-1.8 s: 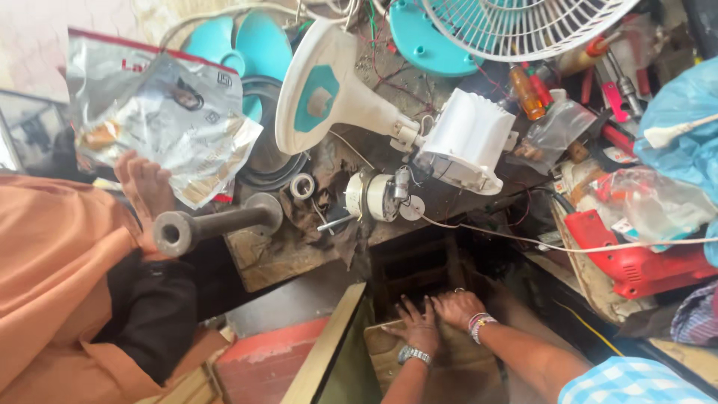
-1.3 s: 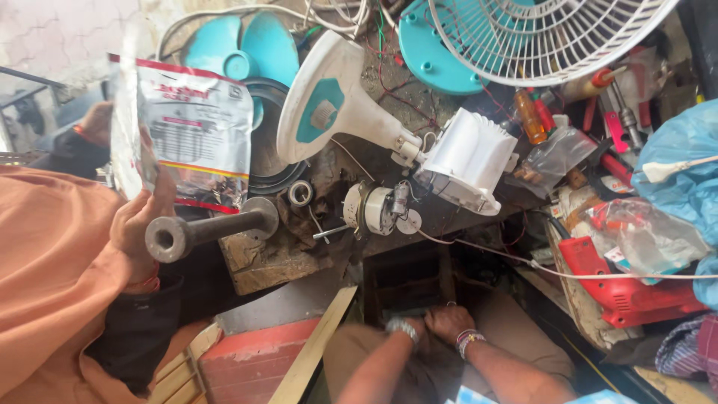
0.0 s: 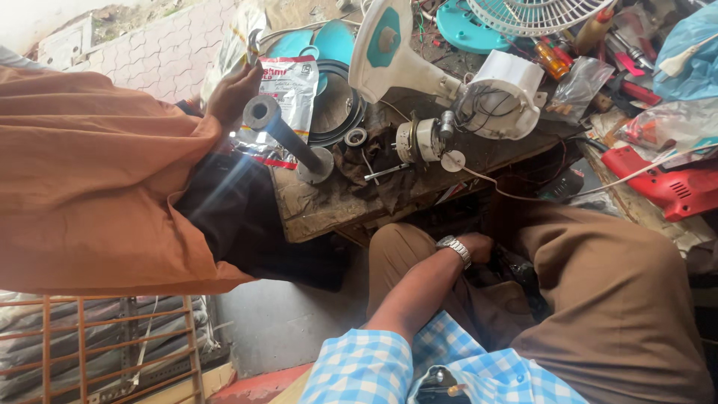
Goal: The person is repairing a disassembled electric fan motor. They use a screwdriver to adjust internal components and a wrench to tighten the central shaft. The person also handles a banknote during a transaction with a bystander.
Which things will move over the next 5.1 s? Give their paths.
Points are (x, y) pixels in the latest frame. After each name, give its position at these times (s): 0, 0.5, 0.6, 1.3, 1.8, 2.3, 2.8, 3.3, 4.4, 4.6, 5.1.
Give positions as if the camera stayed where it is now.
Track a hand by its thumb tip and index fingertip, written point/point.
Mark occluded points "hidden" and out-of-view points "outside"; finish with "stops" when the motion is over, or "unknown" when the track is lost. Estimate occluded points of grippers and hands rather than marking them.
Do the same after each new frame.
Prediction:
white fan motor: (420, 141) (420, 141) (420, 141) (420, 141) (420, 141) (420, 141) (403, 129) (417, 118) (428, 131) (428, 144) (429, 146)
white fan stand with motor housing: (429, 79) (429, 79) (429, 79) (429, 79) (429, 79) (429, 79) (429, 79) (410, 64) (410, 76) stops
left hand: (486, 262)/(484, 254) (496, 279)/(492, 269) (498, 282)/(498, 276) (435, 255)/(436, 249) (452, 249)/(455, 237) (399, 173)/(374, 123) (390, 179)/(383, 122) (406, 165)/(396, 119) (434, 162)/(404, 124) (427, 174)/(405, 130) (426, 173)/(404, 134)
right hand: (465, 243)/(466, 220) (459, 215)/(465, 189) (462, 212)/(468, 186) (518, 153)/(532, 119) (499, 114)/(518, 77) (507, 113)/(517, 94) (499, 75)/(513, 83) (495, 72)/(501, 77) (495, 84)/(508, 74) (496, 85)/(502, 71) (593, 55)/(596, 52)

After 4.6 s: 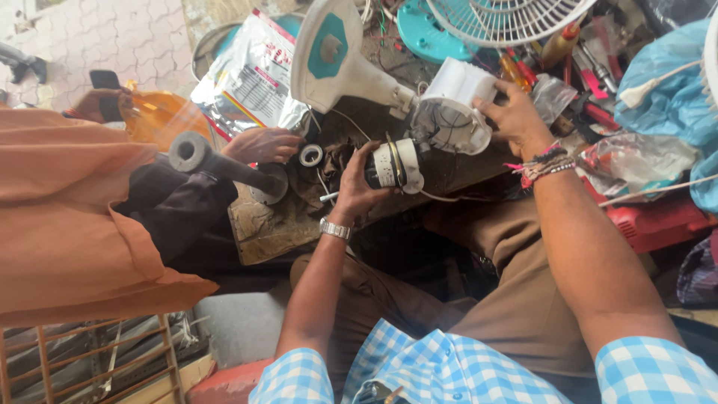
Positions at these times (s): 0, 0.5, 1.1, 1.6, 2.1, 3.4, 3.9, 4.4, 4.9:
clear bag of small metal parts: (551, 99) (551, 99) (551, 99) (539, 111) (517, 134) (543, 87) stops
left hand: (397, 191)/(376, 142) (397, 188)/(374, 146) (379, 182)/(344, 147) (375, 182)/(342, 150) (376, 182)/(345, 150) (379, 188)/(349, 156) stops
right hand: (475, 98)/(485, 81) (579, 74)/(583, 70) (591, 83)/(595, 74) (535, 111)/(541, 106) (508, 156)/(504, 150) (524, 112)/(525, 107) (492, 153)/(495, 140) (487, 170)/(488, 155) (487, 170)/(488, 156)

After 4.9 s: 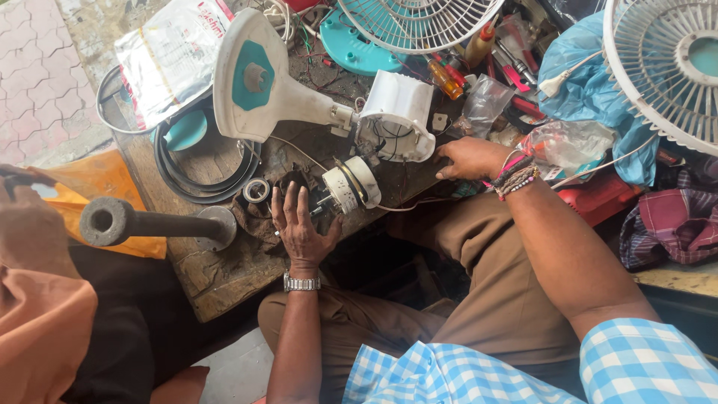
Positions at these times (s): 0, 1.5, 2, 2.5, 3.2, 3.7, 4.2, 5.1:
white fan grille: (420, 15) (420, 15) (420, 15) outside outside (665, 32) (668, 60) (668, 60)
teal fan base plate: (362, 43) (362, 43) (362, 43) (362, 43) (362, 43) (362, 43) (362, 43) (376, 25)
left hand: (339, 215)/(303, 187) (339, 215)/(302, 189) (338, 215)/(302, 188) (338, 217)/(304, 187) (338, 215)/(308, 188) (340, 216)/(310, 188) (339, 215)/(309, 188) (351, 29)/(340, 37)
right hand: (440, 176)/(438, 161) (446, 103)/(458, 82) (463, 82)/(466, 79) (452, 32)/(438, 53) (571, 10)/(548, 10) (711, 143)/(684, 135) (409, 144)/(381, 125) (427, 112)/(430, 106)

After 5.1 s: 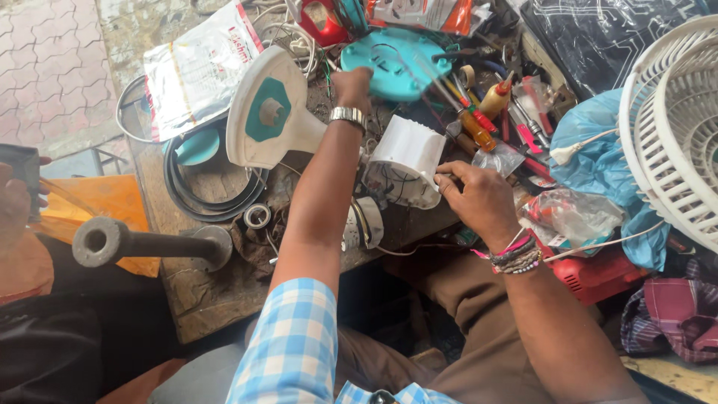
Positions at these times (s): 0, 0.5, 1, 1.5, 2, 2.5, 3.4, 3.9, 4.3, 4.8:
teal fan base plate: (396, 65) (400, 38) (380, 81) (373, 74) stops
oil bottle with red nozzle: (496, 100) (496, 100) (496, 100) (496, 100) (512, 57) (484, 72) stops
clear bag of small metal parts: (499, 162) (499, 162) (499, 162) (499, 162) (499, 162) (499, 162) (476, 160) (464, 159) (556, 117) (524, 105)
left hand: (370, 66)/(358, 71) (355, 25)/(358, 31) (350, 66)/(304, 66) (283, 229)/(257, 214) (287, 238)/(251, 225) (288, 235)/(253, 223) (290, 234)/(257, 221) (289, 234)/(259, 220) (291, 234)/(259, 221) (293, 230)/(262, 216)
right hand: (435, 176)/(439, 170) (436, 179)/(441, 175) (444, 173)/(452, 168) (499, 115)/(507, 110) (518, 51)/(531, 43) (480, 81)/(497, 65) (453, 169)/(455, 166) (476, 152)/(475, 145) (573, 130)/(583, 122) (510, 142)/(523, 127)

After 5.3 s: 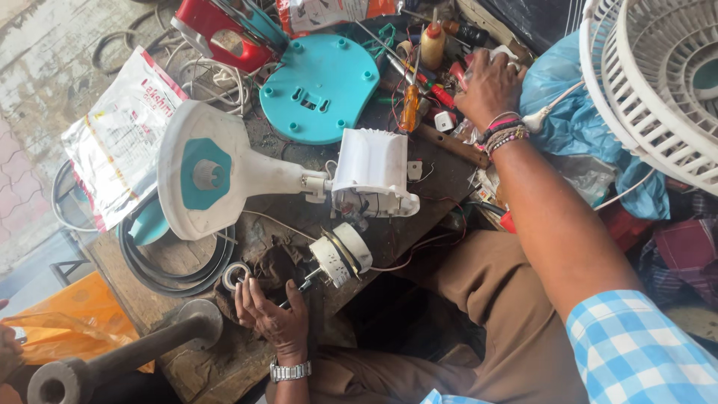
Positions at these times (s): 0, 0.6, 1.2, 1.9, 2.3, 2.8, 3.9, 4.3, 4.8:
clear bag of small metal parts: (494, 58) (493, 76) stops
crumpled clear bag with packets: (583, 180) (583, 180) (583, 180) (583, 180) (583, 180) (552, 196) (573, 187) (596, 189) (596, 189)
left hand: (289, 280)/(251, 278) (289, 279)/(251, 275) (288, 282)/(256, 276) (287, 280)/(256, 274) (287, 280)/(259, 273) (290, 281)/(267, 273) (292, 288)/(272, 278) (294, 291)/(271, 282) (310, 131)/(285, 126)
right hand: (462, 95)/(481, 52) (455, 108)/(458, 87) (516, 100)/(528, 59) (430, 226)/(436, 216) (424, 253)/(439, 250) (567, 182)/(569, 173) (544, 196)/(547, 195) (450, 150)/(453, 142) (414, 176)/(409, 151)

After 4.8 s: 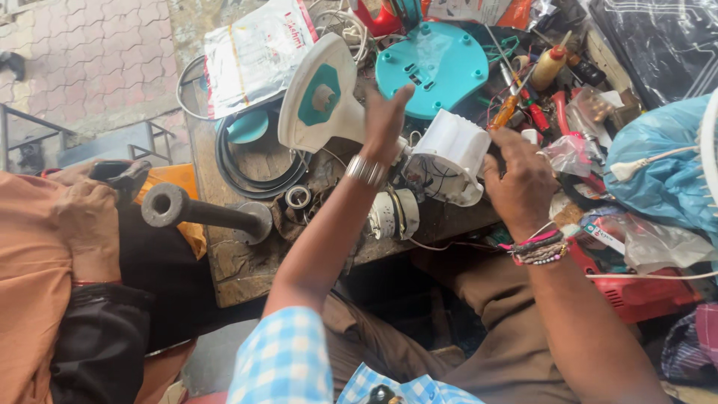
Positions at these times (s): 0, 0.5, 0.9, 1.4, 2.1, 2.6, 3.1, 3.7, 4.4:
teal fan base plate: (432, 68) (441, 60) (456, 48) (479, 31) (439, 96) stops
metal T-handle socket wrench: (343, 227) (343, 227) (343, 227) (343, 227) (338, 232) (336, 237) (352, 243) (358, 240) (357, 240)
left hand: (409, 91)/(386, 81) (417, 70)/(408, 71) (423, 11)/(418, 7) (428, 23)/(417, 17) (322, 239)/(323, 233) (320, 249)/(328, 236) (340, 250)/(338, 243) (342, 238)/(342, 234) (340, 248)/(348, 228)
right hand: (487, 160)/(493, 135) (478, 160)/(477, 152) (478, 158)/(479, 150) (477, 159)/(477, 151) (469, 171)/(471, 164) (431, 231)/(430, 218) (418, 223)/(421, 215) (419, 226)/(422, 217) (415, 226)/(420, 223)

